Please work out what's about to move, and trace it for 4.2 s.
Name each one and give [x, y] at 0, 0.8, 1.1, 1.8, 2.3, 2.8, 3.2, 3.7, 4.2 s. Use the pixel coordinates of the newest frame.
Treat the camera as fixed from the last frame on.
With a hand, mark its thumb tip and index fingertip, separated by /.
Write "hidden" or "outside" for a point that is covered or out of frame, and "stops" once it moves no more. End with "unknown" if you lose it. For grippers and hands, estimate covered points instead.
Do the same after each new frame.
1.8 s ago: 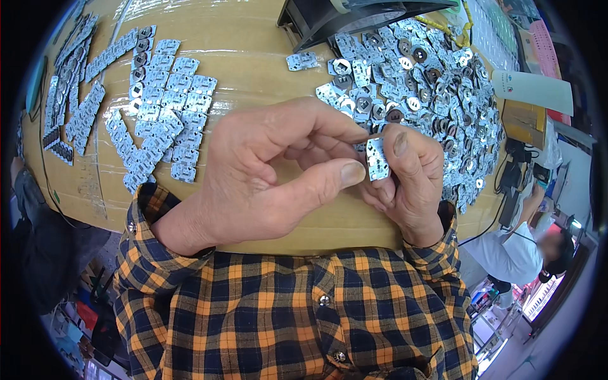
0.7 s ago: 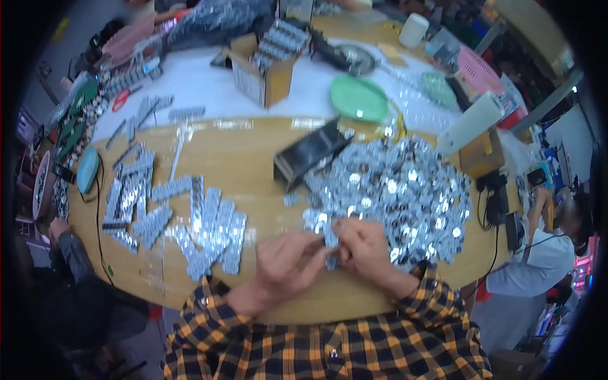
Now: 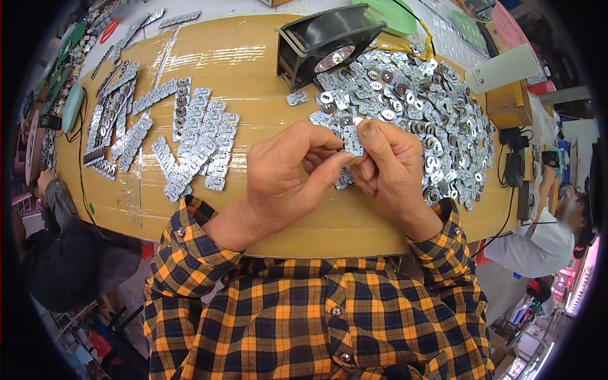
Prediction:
circuit board strip: [190, 167] [190, 167] [221, 167] [317, 167] [314, 157] [313, 153] [335, 151] [336, 146] [342, 160]
left hand: [343, 157]/[337, 143] [341, 151]/[332, 141] [211, 149]/[200, 130] [296, 179]/[315, 151] [318, 167]/[323, 139] [328, 161]/[325, 156] [316, 156]/[332, 134] [313, 148]/[328, 128] [317, 158]/[332, 145]
right hand: [367, 124]/[363, 162] [397, 105]/[387, 131] [357, 140]/[351, 163] [345, 157]/[339, 181] [348, 146]/[346, 168] [365, 121]/[364, 155] [358, 131]/[354, 155] [357, 134]/[353, 155] [364, 125]/[359, 148]

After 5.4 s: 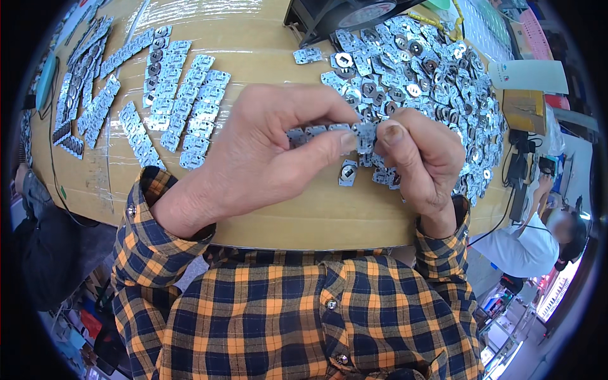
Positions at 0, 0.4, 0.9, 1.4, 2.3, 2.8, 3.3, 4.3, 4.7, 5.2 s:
circuit board strip: [331, 134] [329, 138] [325, 140] [327, 138] [344, 125] [342, 124] [334, 118] [327, 133] [328, 130] [338, 125]
left hand: [345, 138]/[348, 126] [345, 144]/[347, 135] [337, 143]/[341, 135] [340, 144]/[345, 119] [330, 131]/[356, 111] [333, 127]/[354, 111] [326, 122]/[342, 102] [339, 140]/[358, 117] [354, 136]/[339, 136] [343, 135]/[352, 112]
right hand: [380, 129]/[380, 142] [386, 130]/[376, 152] [367, 138]/[369, 157] [375, 132]/[368, 153] [388, 117]/[376, 143] [385, 116]/[373, 146] [384, 107]/[376, 143] [392, 126]/[384, 150] [377, 128]/[368, 152] [399, 113]/[389, 145]

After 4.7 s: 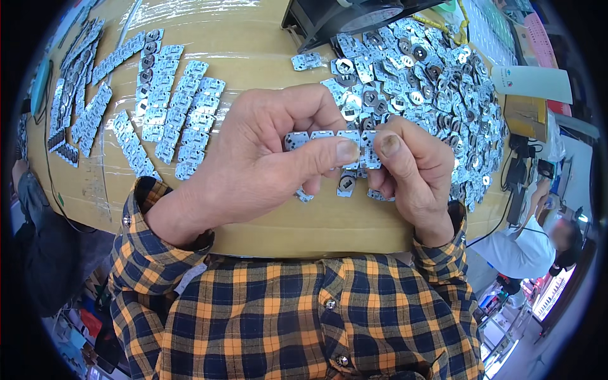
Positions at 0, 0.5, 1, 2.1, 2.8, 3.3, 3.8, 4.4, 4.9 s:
circuit board strip: [328, 142] [339, 139] [365, 140] [347, 148] [339, 143] [344, 154] [346, 130] [338, 124] [339, 130]
small circuit board: hidden hidden hidden hidden hidden hidden [384, 130] [373, 140] hidden
left hand: [355, 151]/[340, 148] [344, 148]/[354, 125] [339, 151]/[356, 133] [341, 153]/[355, 138] [353, 160]/[351, 149] [365, 166]/[356, 165] [350, 140]/[367, 117] [339, 135]/[348, 106] [332, 140]/[339, 116]
right hand: [379, 141]/[369, 163] [403, 126]/[390, 157] [400, 126]/[391, 159] [399, 128]/[390, 152] [387, 143]/[383, 162] [386, 152]/[376, 189] [401, 118]/[393, 155] [383, 131]/[375, 159] [394, 127]/[383, 142]

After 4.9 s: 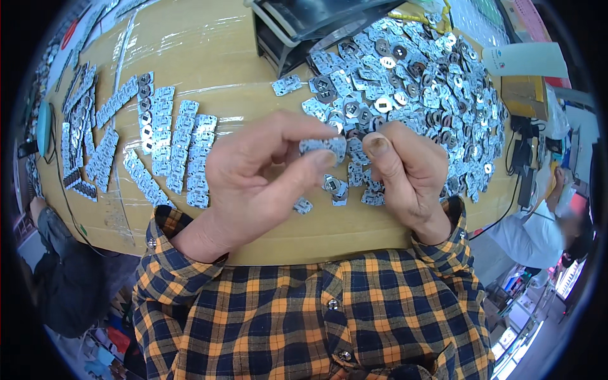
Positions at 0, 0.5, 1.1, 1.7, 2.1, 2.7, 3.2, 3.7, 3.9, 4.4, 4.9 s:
circuit board strip: [323, 148] [333, 157] [331, 151] [329, 151] [333, 153] [341, 160] [346, 165] [339, 154] [342, 159] [357, 171] [350, 156]
left hand: [317, 159]/[322, 135] [326, 164]/[337, 136] [327, 158]/[331, 140] [326, 155]/[330, 142] [321, 157]/[326, 145] [324, 161]/[333, 150] [335, 176]/[345, 155] [331, 161]/[334, 148] [335, 165]/[339, 155] [344, 172]/[346, 164] [343, 179]/[334, 162]
right hand: [373, 139]/[369, 152] [370, 128]/[364, 142] [369, 137]/[359, 164] [367, 123]/[364, 162] [359, 136]/[354, 167] [362, 134]/[363, 169] [385, 131]/[375, 154] [373, 132]/[362, 171] [363, 140]/[354, 170] [369, 132]/[368, 182] [368, 132]/[365, 168]

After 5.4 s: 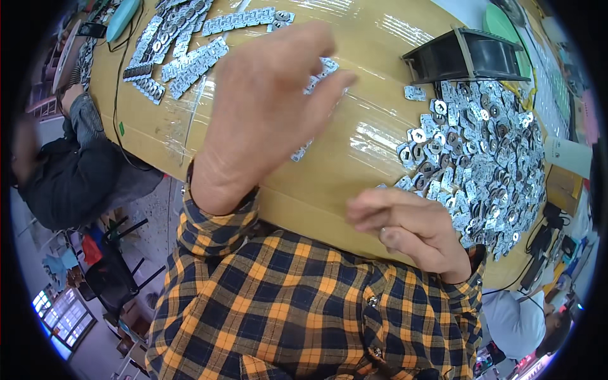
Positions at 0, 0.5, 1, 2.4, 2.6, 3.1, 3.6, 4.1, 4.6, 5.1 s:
circuit board strip: [321, 72] [310, 76] [382, 132] [418, 153] [440, 160] [439, 157] [436, 152] [411, 177] [418, 161] [419, 152]
small circuit board: hidden hidden hidden [460, 167] [450, 166] [448, 166] [442, 177] hidden hidden hidden
left hand: [341, 84]/[331, 49] [306, 87]/[302, 54] [361, 123]/[381, 113] [420, 163]/[424, 154] [424, 162]/[441, 149] [420, 158]/[438, 143] [421, 160]/[435, 148] [427, 191]/[423, 186] [431, 172]/[440, 157] [416, 157]/[434, 145]
right hand: [396, 220]/[390, 236] [452, 170]/[421, 182] [459, 169]/[434, 186] [476, 158]/[455, 185] [465, 158]/[445, 178] [462, 156]/[445, 182] [463, 165]/[449, 185] [442, 180]/[434, 193] [475, 155]/[455, 185] [461, 156]/[445, 185]

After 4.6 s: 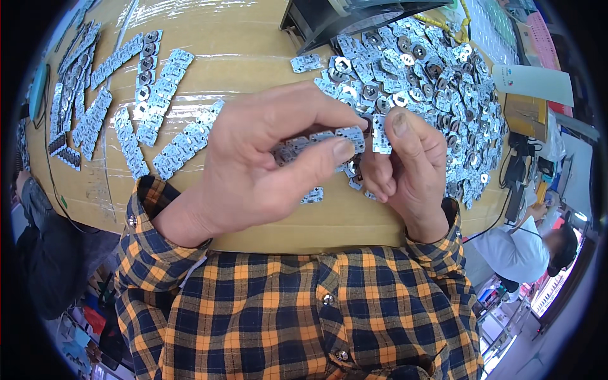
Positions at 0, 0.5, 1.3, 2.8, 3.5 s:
circuit board strip: [321, 144] [324, 131] [325, 144] [342, 140] [355, 132]
small circuit board: [381, 134] [369, 137] hidden hidden hidden
left hand: [344, 151]/[352, 130] [326, 137]/[342, 117] [340, 151]/[354, 130] [344, 146]/[355, 120] [335, 136]/[355, 114]
right hand: [402, 112]/[386, 153] [383, 119]/[375, 156] [395, 128]/[383, 151] [400, 116]/[391, 159] [393, 121]/[390, 166]

